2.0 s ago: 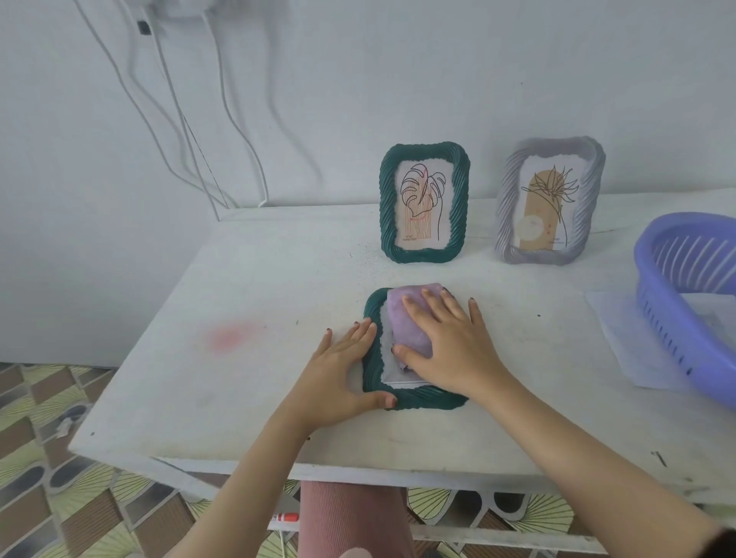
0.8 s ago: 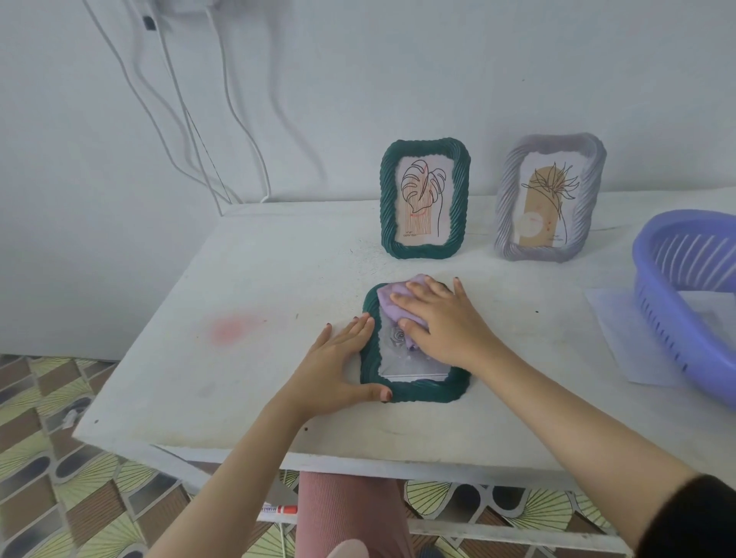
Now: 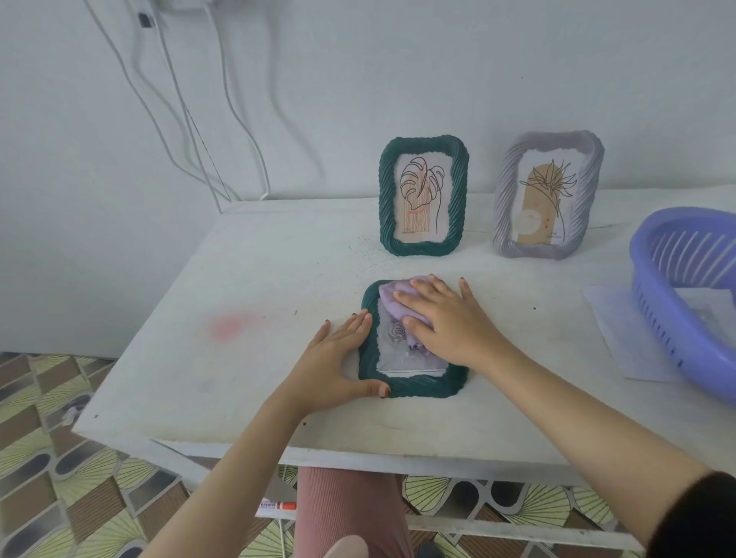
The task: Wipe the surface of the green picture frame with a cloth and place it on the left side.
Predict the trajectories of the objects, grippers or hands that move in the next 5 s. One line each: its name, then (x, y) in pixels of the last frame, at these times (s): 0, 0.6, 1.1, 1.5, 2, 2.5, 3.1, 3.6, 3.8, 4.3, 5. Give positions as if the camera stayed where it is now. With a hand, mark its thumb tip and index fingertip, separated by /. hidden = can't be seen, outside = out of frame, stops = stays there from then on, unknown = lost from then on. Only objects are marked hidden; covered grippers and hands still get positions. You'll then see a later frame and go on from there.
purple cloth: (403, 300) (420, 372) (442, 355) (354, 333) (291, 337) (279, 338) stops
green picture frame: (412, 339) (411, 339) (413, 339) (413, 339) (413, 339) (413, 337) (408, 326) (395, 314) (382, 293) (323, 209) (304, 200)
left hand: (395, 389)/(374, 308) (396, 392)/(373, 307) (411, 359)/(388, 293) (339, 328)/(348, 310) (270, 331)/(285, 308) (380, 359)/(375, 309) (363, 346)/(367, 297) (351, 331)/(346, 269) (338, 309)/(328, 246) (283, 231)/(273, 169) (272, 222)/(264, 169)
right hand: (404, 314)/(394, 286) (417, 374)/(399, 353) (446, 334)/(437, 315) (443, 313)/(426, 297) (447, 334)/(441, 308) (452, 338)/(446, 299) (454, 335)/(449, 274) (447, 296)/(451, 244) (440, 256)/(439, 209) (371, 162)/(357, 137) (342, 153)/(326, 143)

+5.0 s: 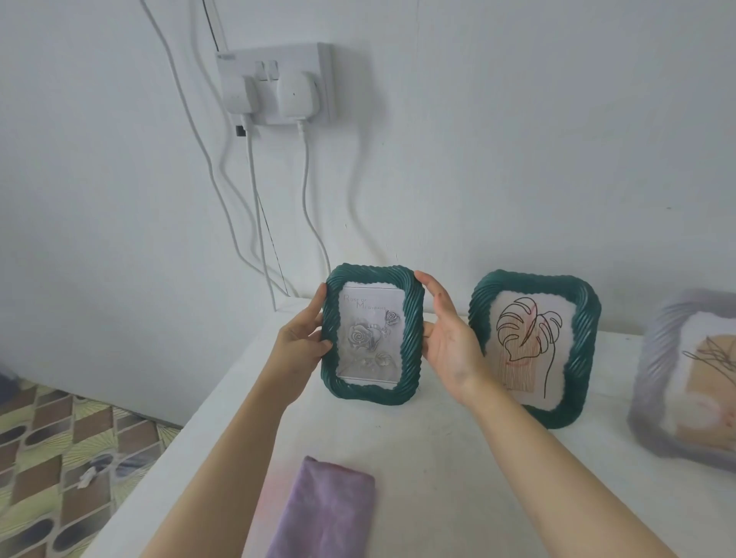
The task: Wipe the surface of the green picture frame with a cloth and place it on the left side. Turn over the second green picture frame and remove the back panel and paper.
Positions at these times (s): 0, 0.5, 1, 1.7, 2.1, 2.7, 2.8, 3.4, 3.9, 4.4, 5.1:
green picture frame: (532, 347) (532, 347) (529, 349) (573, 436) outside outside outside outside stops
left hand: (328, 351)/(330, 289) (318, 360)/(323, 286) (466, 393)/(475, 331) (489, 499)/(488, 408) (567, 469)/(555, 415) (461, 532)/(470, 457) (462, 535)/(471, 463) (471, 551)/(463, 495) outside/(482, 495) outside/(489, 492) outside/(487, 490)
right hand: (430, 291)/(410, 273) (431, 320)/(429, 288) (577, 400)/(589, 348) (665, 502)/(703, 442) outside outside/(682, 553) outside/(661, 557) outside outside/(594, 517) outside/(574, 509) outside/(572, 502)

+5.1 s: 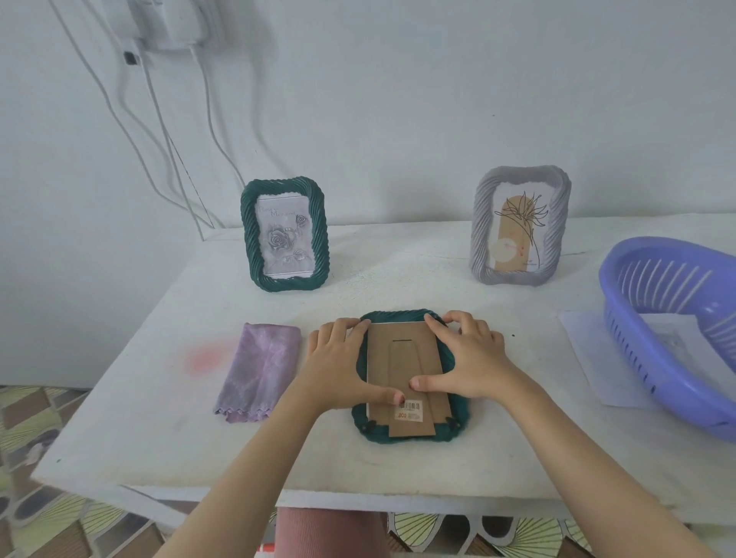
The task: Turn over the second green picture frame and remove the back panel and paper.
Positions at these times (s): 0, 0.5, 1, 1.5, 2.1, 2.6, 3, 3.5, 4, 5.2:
brown cardboard back panel: (407, 374) (407, 374) (407, 374) (407, 374) (407, 374) (407, 374) (407, 374) (409, 374) (408, 373) (507, 366)
left hand: (405, 396)/(373, 312) (403, 393)/(374, 312) (389, 410)/(375, 357) (374, 439)/(372, 423) (379, 441)/(384, 427) (379, 443)/(383, 433) (366, 394)/(370, 375) (369, 392)/(375, 357) (368, 393)/(370, 355) (373, 394)/(375, 364)
right hand: (407, 380)/(425, 309) (408, 378)/(426, 309) (440, 400)/(433, 362) (445, 444)/(447, 425) (444, 441)/(445, 435) (443, 443)/(443, 440) (447, 385)/(443, 352) (437, 365)/(436, 345) (436, 357)/(435, 336) (536, 354)/(531, 333)

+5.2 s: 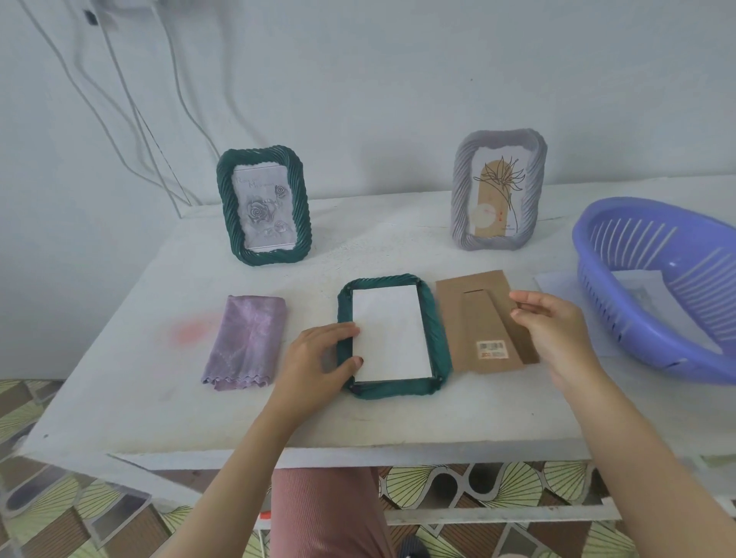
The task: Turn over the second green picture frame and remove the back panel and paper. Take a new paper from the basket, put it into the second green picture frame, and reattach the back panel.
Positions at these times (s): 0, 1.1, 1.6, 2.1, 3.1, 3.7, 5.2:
brown cardboard back panel: (485, 322) (493, 341) stops
white paper with leaf print: (391, 334) (390, 331) (406, 332) (446, 303) (546, 303) (593, 317) (579, 324)
purple plastic basket: (665, 290) (665, 290) (665, 290) (665, 290) outside (726, 285) (687, 297)
left hand: (359, 356)/(360, 328) (366, 364)/(361, 329) (366, 367)/(357, 325) (372, 329)/(377, 307) (518, 298)/(521, 281) (569, 320)/(566, 301) (634, 299)/(627, 266)
right hand: (513, 312)/(509, 291) (412, 337)/(417, 315) (437, 325)/(432, 310) (480, 313)/(476, 290) (692, 294)/(664, 273) (669, 301)/(647, 282) (688, 346)/(713, 315)

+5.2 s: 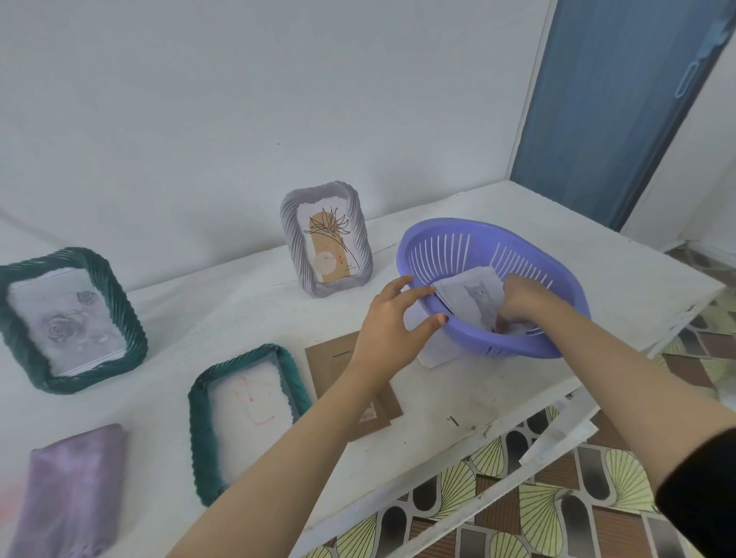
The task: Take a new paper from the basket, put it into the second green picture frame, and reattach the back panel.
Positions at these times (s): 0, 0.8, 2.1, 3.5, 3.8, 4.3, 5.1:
white paper with gray sketch: (471, 297) (376, 279) (242, 426) (232, 429) stops
left hand: (444, 312)/(434, 284) (378, 283)/(375, 269) (215, 423)/(206, 395) (216, 431)/(209, 406) (216, 431)/(209, 406) (273, 422)/(263, 386) (348, 449)/(336, 395)
right hand: (499, 330)/(508, 300) (401, 311)/(398, 277) (271, 412)/(270, 368) (271, 408)/(265, 380) (271, 409)/(267, 382) (327, 374)/(339, 340) (371, 366)/(360, 334)

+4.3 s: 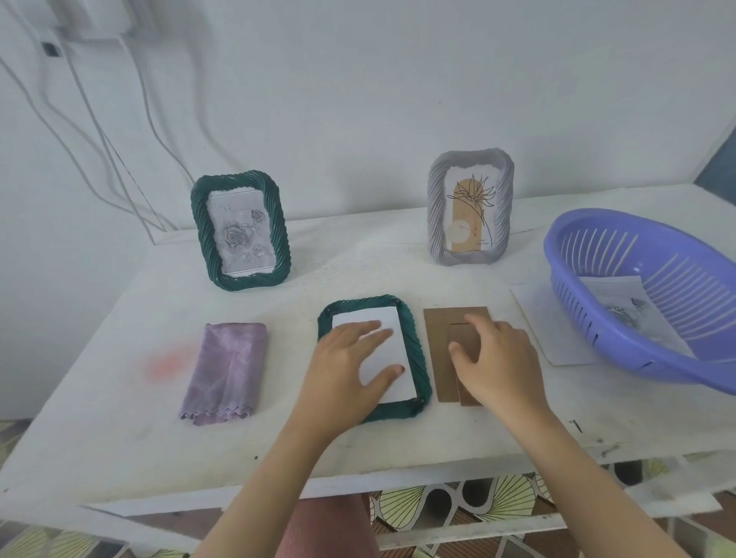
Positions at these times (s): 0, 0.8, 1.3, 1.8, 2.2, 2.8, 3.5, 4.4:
brown cardboard back panel: (460, 353) (482, 355) (429, 315) (375, 350) (372, 354) stops
left hand: (401, 363)/(391, 328) (463, 412)/(455, 359) (348, 374)/(330, 324) (352, 428)/(323, 337) (351, 428)/(330, 341) (352, 427)/(335, 347) (354, 417)/(335, 336) (346, 375)/(330, 326)
right hand: (452, 337)/(467, 308) (498, 343)/(493, 309) (468, 302)/(454, 281) (409, 335)/(396, 314) (404, 336)/(394, 314) (401, 334)/(396, 308) (409, 335)/(402, 307) (400, 330)/(394, 309)

